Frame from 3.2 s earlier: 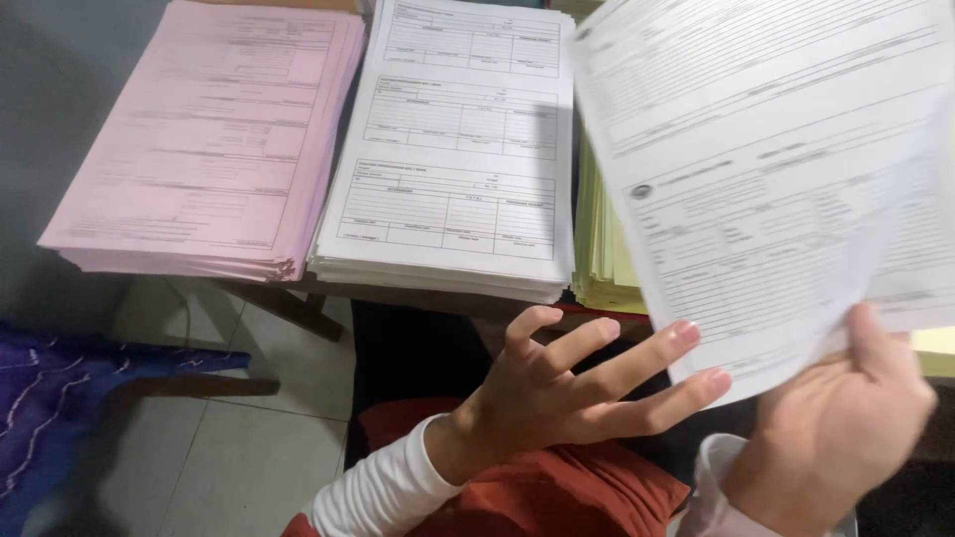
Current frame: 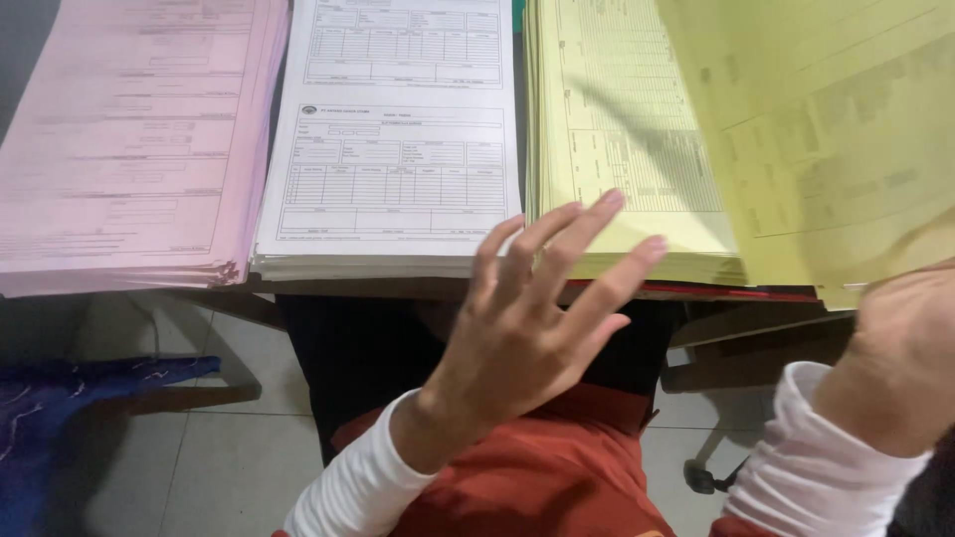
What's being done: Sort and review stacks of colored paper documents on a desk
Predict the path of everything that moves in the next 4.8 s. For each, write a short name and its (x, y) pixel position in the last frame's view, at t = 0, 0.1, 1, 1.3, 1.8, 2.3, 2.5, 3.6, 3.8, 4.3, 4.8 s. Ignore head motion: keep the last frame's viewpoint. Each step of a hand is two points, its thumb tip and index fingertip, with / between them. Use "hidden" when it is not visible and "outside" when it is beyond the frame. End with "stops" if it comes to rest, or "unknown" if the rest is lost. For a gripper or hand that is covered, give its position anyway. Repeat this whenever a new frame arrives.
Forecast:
yellow form with emblem and long table: (828, 104) (798, 110) (676, 124) (680, 118) (685, 104) (672, 125) (675, 122) (652, 111) stops
left hand: (631, 302)/(649, 246) (683, 261)/(732, 254) (623, 249)/(633, 248) (600, 233)/(633, 229) (646, 309)/(656, 205) (650, 5)/outside (662, 6)/outside (454, 278)/(417, 235) (460, 277)/(413, 236) (454, 286)/(408, 245) outside/(106, 283)
right hand: (935, 267)/(932, 264) (890, 221)/(917, 180) (708, 254)/(686, 238) (744, 245)/(742, 208) (683, 218)/(668, 211) (679, 209)/(674, 205) (690, 211)/(684, 213) (788, 190)/(760, 222) (952, 235)/(949, 249) (946, 258)/(878, 296) (908, 240)/(889, 251)

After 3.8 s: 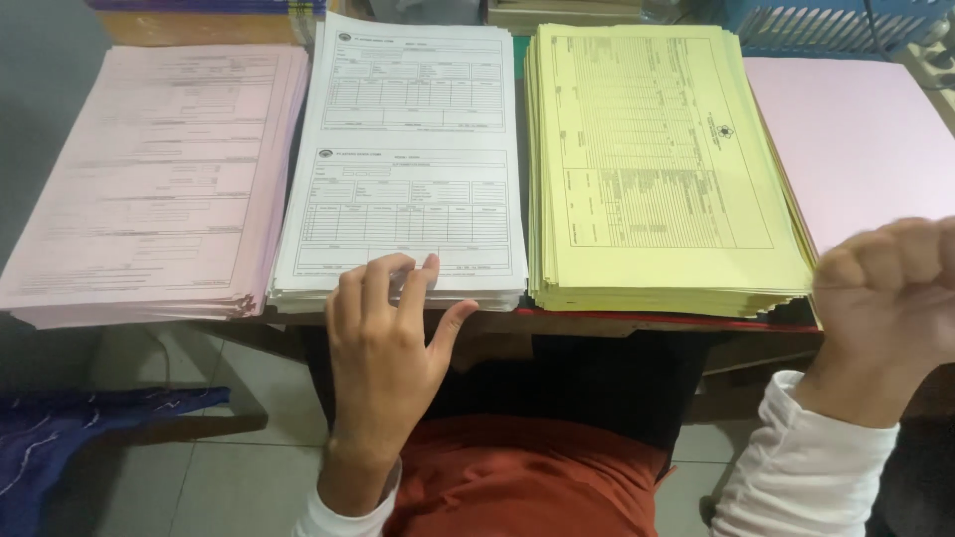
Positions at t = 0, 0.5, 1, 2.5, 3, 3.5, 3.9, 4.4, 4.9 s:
blank pink sheet: (862, 157) (862, 157) (862, 157) hidden hidden (842, 349) (867, 233) (862, 218) (857, 205)
white docket form: hidden hidden hidden hidden hidden (759, 208) (685, 195) (642, 139) (621, 135)
left hand: (475, 303)/(431, 264) (469, 312)/(426, 273) (40, 259)/(157, 308) (620, 337)/(603, 343) (612, 315)/(600, 324) (724, 352)/(655, 284) (606, 282)/(587, 239) (586, 204)/(587, 175) (609, 229)/(565, 153)
right hand: (942, 267)/(943, 279) (942, 288)/(880, 323) (910, 269)/(892, 279) unknown

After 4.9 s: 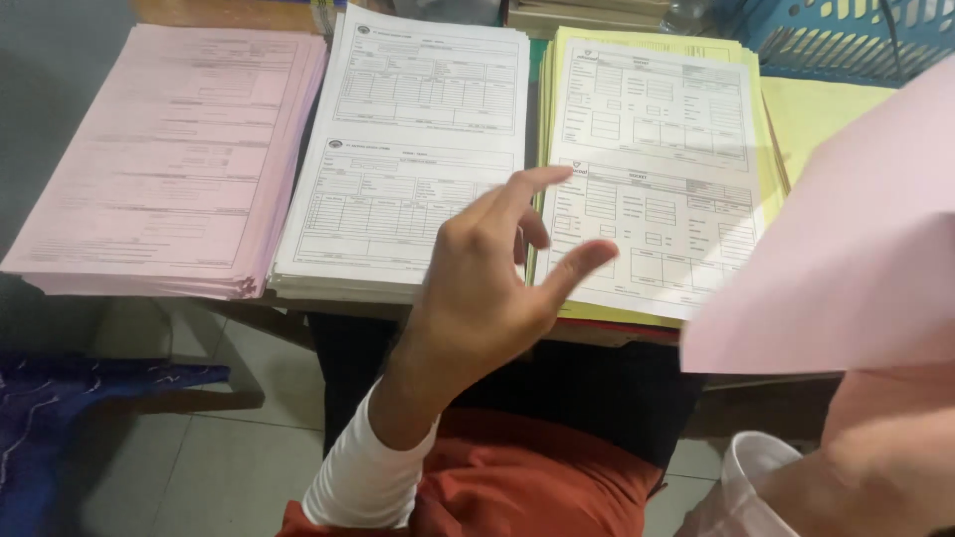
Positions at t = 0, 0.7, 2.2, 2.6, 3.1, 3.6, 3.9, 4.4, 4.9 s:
blank pink sheet: (851, 246) (338, 151) (213, 153) (199, 165) (142, 162) stops
white docket form: (654, 172) (654, 172) (654, 172) (654, 172) (654, 172) (654, 172) (654, 172) (654, 172) (637, 197)
left hand: (599, 258)/(561, 173) (243, 262)/(217, 181) (84, 149)/(45, 127) (109, 140)/(61, 120) (547, 509)/(531, 500) (513, 394)/(511, 390) (508, 432)/(499, 416) outside/(97, 478) (582, 270)/(578, 288)
right hand: (787, 401)/(867, 316) (428, 270)/(394, 230) (246, 289)/(230, 207) (563, 301)/(574, 227) (626, 373)/(663, 395) outside (585, 398)/(607, 424) (613, 337)/(622, 272) (717, 360)/(718, 329)

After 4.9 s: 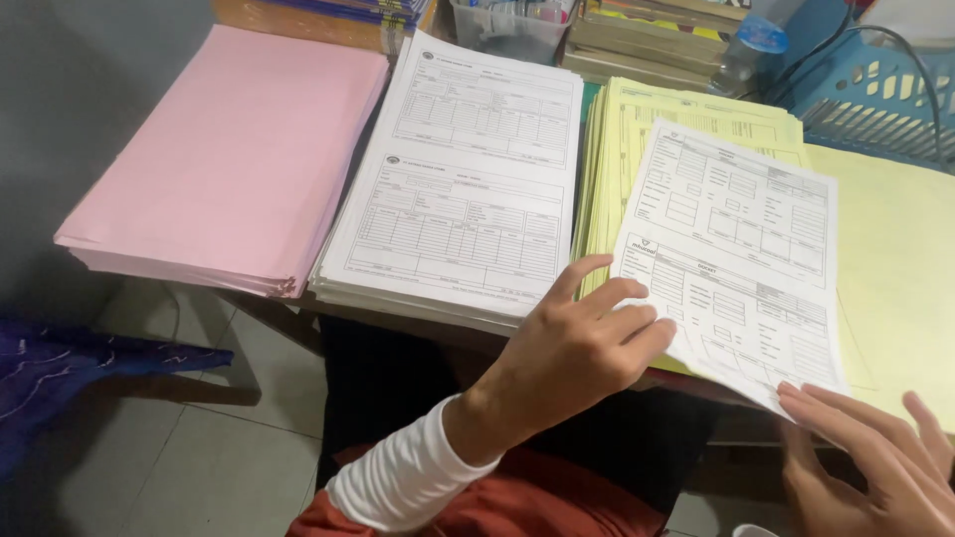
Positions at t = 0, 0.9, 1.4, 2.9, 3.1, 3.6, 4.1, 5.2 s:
yellow form with emblem and long table: (701, 122) (701, 122) (701, 122) (799, 255) (794, 241) (787, 249) (778, 238) (782, 226)
white docket form: (731, 254) (577, 148) (563, 182) (598, 179) stops
left hand: (654, 316)/(651, 333) (447, 231)/(490, 219) (446, 306)/(451, 259) (510, 318)/(505, 281) (686, 396)/(666, 300) (715, 397)/(734, 294) (695, 389)/(680, 314) (686, 385)/(662, 349)
right hand: (779, 421)/(788, 391) (810, 366)/(846, 337) (591, 340)/(584, 296) (814, 377)/(788, 367) (782, 343)/(766, 349) (757, 419)/(825, 356) (807, 397)/(866, 347) (916, 420)/(944, 398)

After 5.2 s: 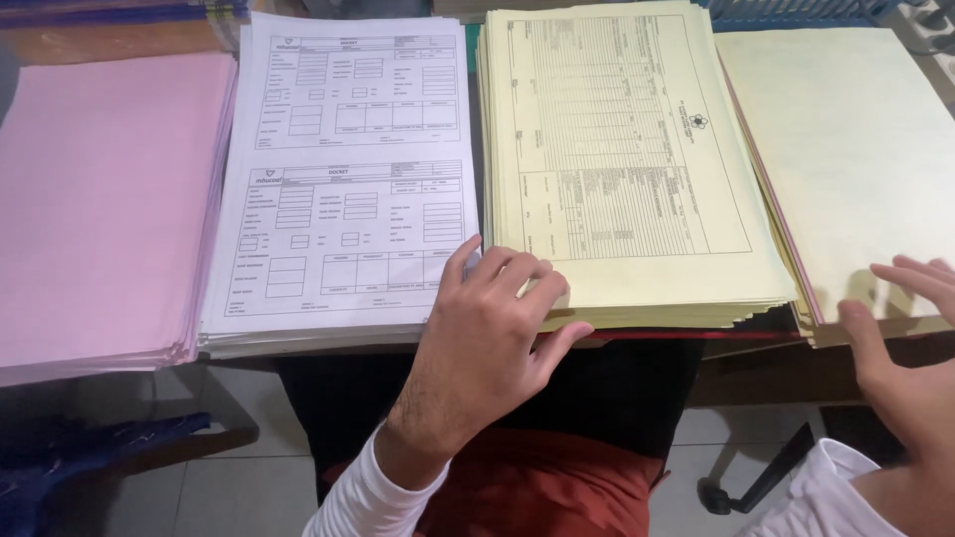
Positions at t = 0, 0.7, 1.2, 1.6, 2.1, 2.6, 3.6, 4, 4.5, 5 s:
yellow four-panel form: (851, 164) (822, 119) (806, 95) (657, 141) (681, 136) (639, 130) (614, 130) (611, 133) (608, 138) (634, 115)
left hand: (588, 328)/(556, 299) (611, 317)/(556, 277) (645, 278)/(667, 254) (609, 270)/(618, 272) (631, 286)/(630, 286) (525, 239)/(554, 220) (554, 305)/(536, 265) (537, 296)/(533, 269) (533, 310)/(529, 283) (579, 327)/(602, 284)

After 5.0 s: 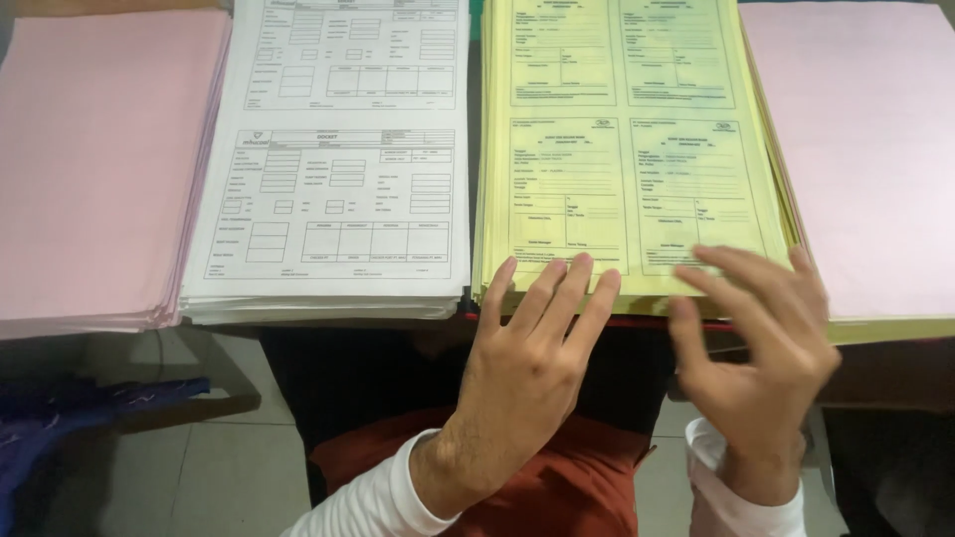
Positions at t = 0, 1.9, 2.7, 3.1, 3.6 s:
pink printed form: (865, 149) (779, 108) (511, 192) (374, 200) (111, 213)
left hand: (584, 319)/(611, 276) (619, 295)/(602, 231) (468, 262)/(469, 252) (383, 274)/(397, 264) (97, 293)/(106, 268)
right hand: (687, 286)/(691, 271) (919, 248)/(926, 233) (915, 343)/(890, 363) (812, 332)/(797, 332) (498, 269)/(499, 255)

